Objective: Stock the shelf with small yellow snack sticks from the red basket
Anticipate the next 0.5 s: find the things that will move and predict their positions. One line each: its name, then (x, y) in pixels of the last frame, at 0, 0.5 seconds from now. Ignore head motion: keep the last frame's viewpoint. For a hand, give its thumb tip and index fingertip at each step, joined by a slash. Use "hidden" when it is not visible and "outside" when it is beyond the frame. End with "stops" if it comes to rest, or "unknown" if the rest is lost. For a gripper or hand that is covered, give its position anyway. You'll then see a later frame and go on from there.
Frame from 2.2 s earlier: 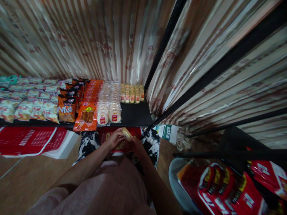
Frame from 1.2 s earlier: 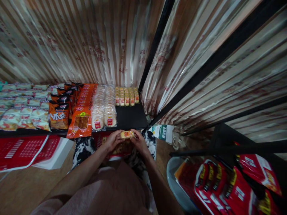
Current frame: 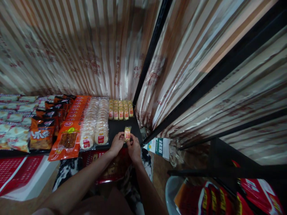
small yellow snack stick: (127, 134) (131, 127)
left hand: (125, 138)/(126, 134) (129, 131)/(130, 126)
right hand: (129, 140)/(129, 134) (131, 133)/(133, 127)

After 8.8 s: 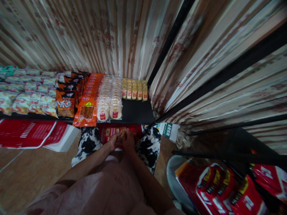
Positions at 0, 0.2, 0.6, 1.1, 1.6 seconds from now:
small yellow snack stick: (122, 134) (122, 135) (124, 135) (123, 135) (128, 131)
right hand: (125, 135)/(124, 130) (125, 135)/(124, 130) (128, 135)/(125, 130) (127, 140)/(124, 133) (129, 136)/(130, 131)

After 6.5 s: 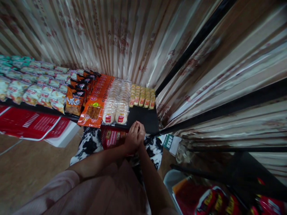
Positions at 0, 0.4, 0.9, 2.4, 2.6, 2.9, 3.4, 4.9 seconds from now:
left hand: (141, 134)/(139, 125) (134, 146)/(134, 139) unknown
right hand: (138, 128)/(135, 123) (132, 140)/(130, 136) (129, 141)/(130, 140) (126, 149)/(124, 147) unknown

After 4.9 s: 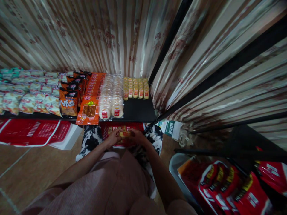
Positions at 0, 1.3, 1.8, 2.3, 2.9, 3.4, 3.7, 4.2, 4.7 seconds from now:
small yellow snack stick: (125, 134) (132, 128) (135, 123) (136, 116) (136, 106) (134, 101) (133, 98) (132, 96) (131, 95)
left hand: (121, 139)/(123, 132) (130, 134)/(131, 128) (130, 130)/(133, 124) (132, 125)/(134, 117) (134, 116)/(134, 109) (134, 107)/(132, 103) (133, 104)/(131, 101) unknown
right hand: (130, 138)/(127, 131) (135, 127)/(134, 122) (137, 122)/(139, 115) (138, 117)/(139, 109) (137, 112)/(138, 105) (135, 108)/(136, 99) (134, 105)/(136, 97) (133, 102)/(135, 94) (134, 101)/(134, 96)

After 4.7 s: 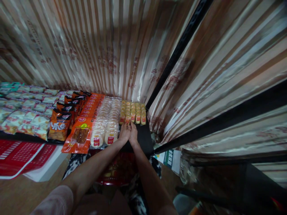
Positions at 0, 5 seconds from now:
right hand: (130, 127)/(130, 120) (113, 171)/(109, 166)

